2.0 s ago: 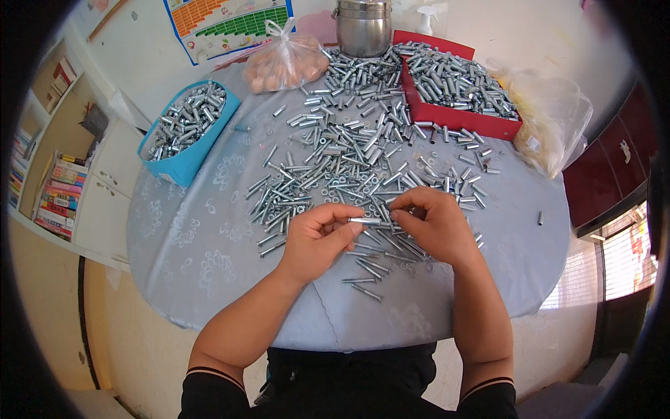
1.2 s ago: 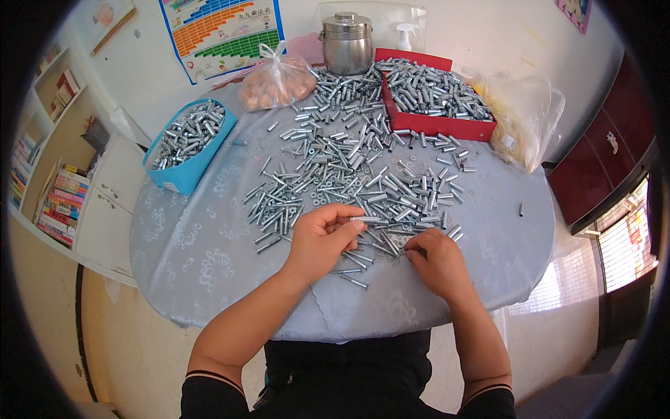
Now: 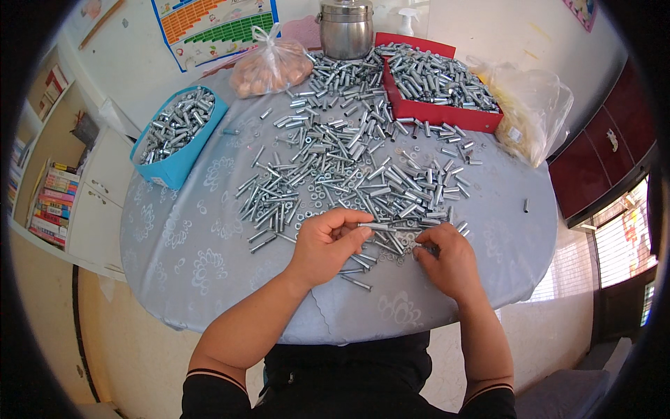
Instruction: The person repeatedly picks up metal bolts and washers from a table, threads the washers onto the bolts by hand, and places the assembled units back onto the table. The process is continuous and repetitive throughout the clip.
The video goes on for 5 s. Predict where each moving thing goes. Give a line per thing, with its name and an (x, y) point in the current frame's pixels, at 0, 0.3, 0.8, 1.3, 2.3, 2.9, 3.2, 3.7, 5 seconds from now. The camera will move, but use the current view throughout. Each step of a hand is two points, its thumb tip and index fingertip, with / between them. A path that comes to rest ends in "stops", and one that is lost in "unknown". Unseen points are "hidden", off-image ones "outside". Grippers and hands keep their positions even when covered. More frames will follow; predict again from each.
silver bolt with sleeve: (374, 225) (373, 226) (357, 208) (350, 203) (355, 206) (354, 205) (355, 206) (343, 197) (344, 201)
small metal washer: hidden (417, 240) (388, 226) (369, 225) (374, 204) (372, 203) (369, 205) hidden hidden
left hand: (364, 233)/(369, 219) (365, 233)/(369, 220) (348, 215)/(352, 203) (339, 208)/(344, 197) (342, 211)/(349, 200) (341, 208)/(348, 200) (341, 211)/(348, 200) (331, 203)/(339, 192) (331, 207)/(339, 195)
right hand: (420, 251)/(424, 243) (420, 244)/(423, 239) (393, 229)/(390, 226) (378, 223)/(372, 217) (382, 205)/(375, 201) (381, 205)/(375, 199) (376, 210)/(372, 200) (382, 201)/(379, 192) (386, 232)/(386, 227)

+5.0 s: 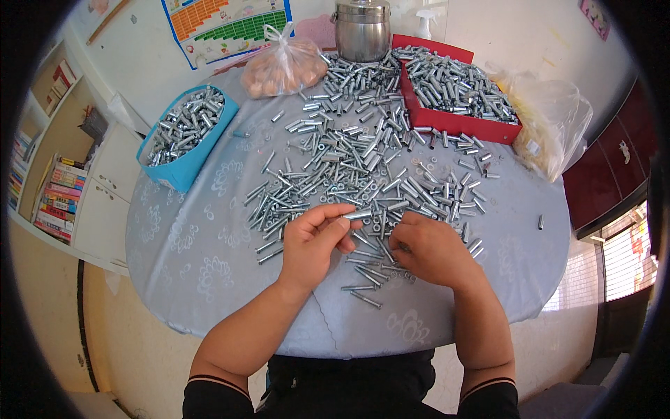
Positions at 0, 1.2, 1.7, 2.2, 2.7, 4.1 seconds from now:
silver bolt with sleeve: (358, 215) (362, 215) (350, 204) (350, 204) (358, 210) (365, 216)
small hex nut: hidden hidden hidden (378, 199) (379, 205) (386, 214)
left hand: (344, 221)/(353, 209) (349, 221)/(357, 208) (337, 212)/(343, 198) (336, 212)/(342, 199) (344, 218)/(351, 204) (351, 223)/(359, 209)
right hand: (400, 248)/(400, 243) (393, 219)/(391, 212) (376, 225)/(378, 220) (384, 204)/(384, 202) (389, 210)/(383, 199) (394, 208)/(389, 213)

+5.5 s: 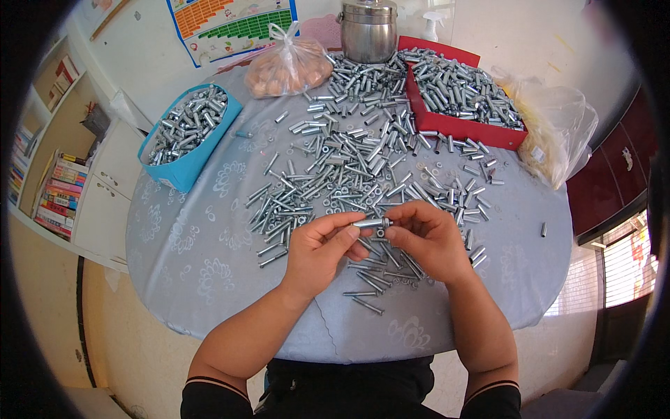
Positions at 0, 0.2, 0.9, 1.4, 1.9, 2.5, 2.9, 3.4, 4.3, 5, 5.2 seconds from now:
silver bolt with sleeve: (368, 223) (370, 223) (385, 225) hidden hidden hidden hidden hidden hidden hidden hidden
silver threaded bolt: hidden hidden hidden hidden hidden hidden (364, 221) (368, 222) (367, 225) (354, 210) (355, 211)
silver metal sleeve: hidden hidden hidden hidden hidden hidden hidden (398, 212) (368, 225) (353, 210) (354, 211)
left hand: (354, 230)/(363, 215) (355, 230)/(363, 215) (351, 231)/(354, 207) (328, 214)/(328, 192) (332, 217)/(338, 203) (348, 237)/(357, 229) (353, 231)/(355, 220) (353, 230)/(355, 219) (361, 236)/(363, 219) (345, 221)/(346, 208) (345, 220)/(346, 207)
right hand: (391, 226)/(389, 220) (392, 226)/(390, 215) (403, 227)/(398, 221) (457, 171)/(431, 158) (461, 176)/(444, 177) (440, 199)/(439, 201) (417, 237)/(420, 225) (407, 219)/(410, 208) (390, 231)/(388, 227) (402, 240)/(400, 232) (394, 259)/(386, 252)

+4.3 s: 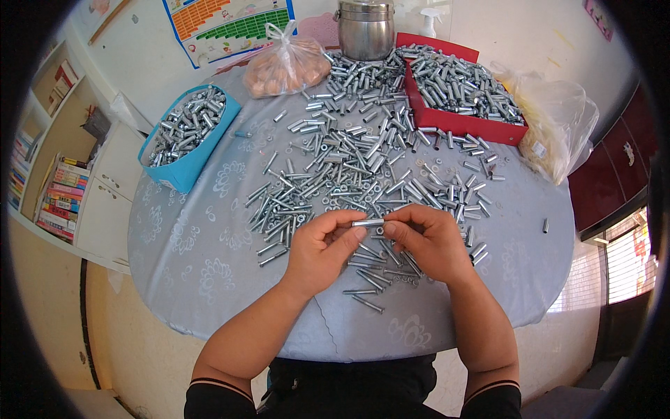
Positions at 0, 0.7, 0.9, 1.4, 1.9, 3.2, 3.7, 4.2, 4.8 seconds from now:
silver threaded bolt: (366, 223) (353, 208) (354, 209) (358, 213) (365, 219) (361, 215) (364, 217) (366, 219) (370, 224)
silver metal sleeve: (367, 223) (352, 208) (353, 209) (357, 213) (364, 219) (360, 215) (363, 217) (365, 219) (370, 224)
small metal washer: hidden hidden hidden (384, 254) (384, 218) hidden hidden hidden hidden
small spring washer: hidden hidden hidden hidden hidden hidden (395, 275) (399, 219) (390, 221)
left hand: (360, 234)/(362, 217) (344, 219)/(344, 206) (344, 218)/(345, 205) (348, 222)/(350, 209) (354, 227)/(356, 214) (350, 224)/(354, 212) (351, 225)/(355, 212) (355, 227)/(358, 214) (358, 230)/(362, 218)
right hand: (390, 229)/(387, 225) (402, 237)/(399, 230) (394, 257)/(386, 249) (393, 254)/(388, 247) (391, 226)/(392, 218) (408, 269)/(403, 265) (409, 279)/(402, 276) (403, 230)/(401, 224) (398, 222)/(394, 218)

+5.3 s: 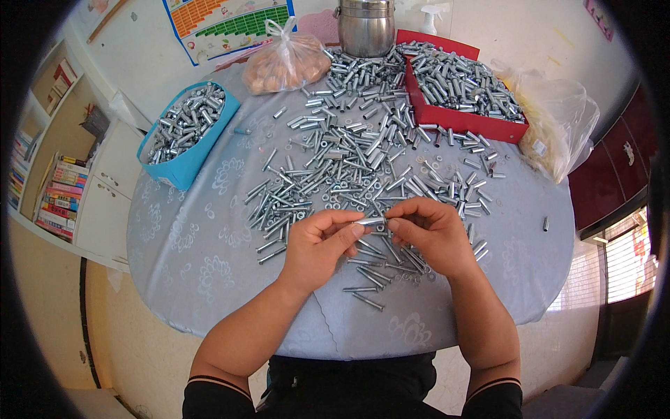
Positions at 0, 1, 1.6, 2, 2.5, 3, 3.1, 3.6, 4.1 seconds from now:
small hex nut: hidden (395, 224) (388, 211) (388, 214) (389, 216) (388, 216) (388, 214) (391, 216) (390, 222)
right hand: (394, 222)/(390, 215) (402, 226)/(402, 222) (392, 219)/(393, 207) (392, 224)/(389, 209) (391, 222)/(389, 211) (391, 225)/(391, 212) (392, 223)/(389, 214) (400, 215)/(398, 212) (394, 220)/(390, 224)

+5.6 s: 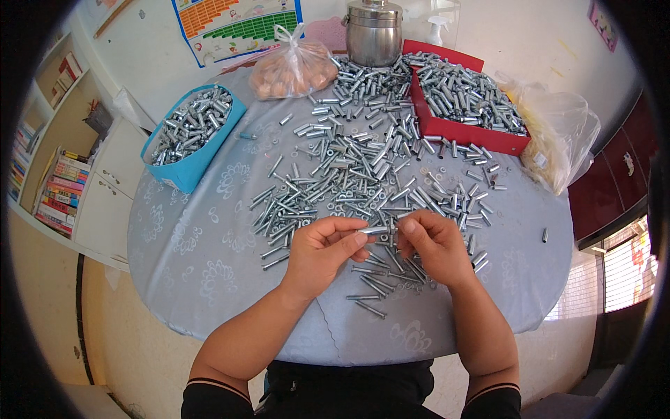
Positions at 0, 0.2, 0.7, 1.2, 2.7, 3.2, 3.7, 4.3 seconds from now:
silver threaded bolt: (374, 230) (373, 231) (373, 230) (391, 249) hidden hidden hidden hidden
silver metal sleeve: (373, 230) (372, 231) (371, 230) (391, 249) hidden hidden hidden hidden
silver metal sleeve: hidden hidden hidden hidden hidden (408, 217) (399, 222) (392, 230)
left hand: (360, 236)/(366, 223) (362, 241)/(365, 226) (363, 241)/(366, 225) (350, 228)/(350, 208) (353, 250)/(362, 243) (355, 237)/(360, 228) (347, 231)/(352, 221) (346, 231)/(351, 221)
right hand: (399, 233)/(397, 229) (396, 238)/(395, 232) (396, 240)/(395, 228) (409, 243)/(406, 242) (457, 190)/(453, 190) (415, 220)/(415, 210) (405, 231)/(406, 218) (399, 237)/(399, 226)

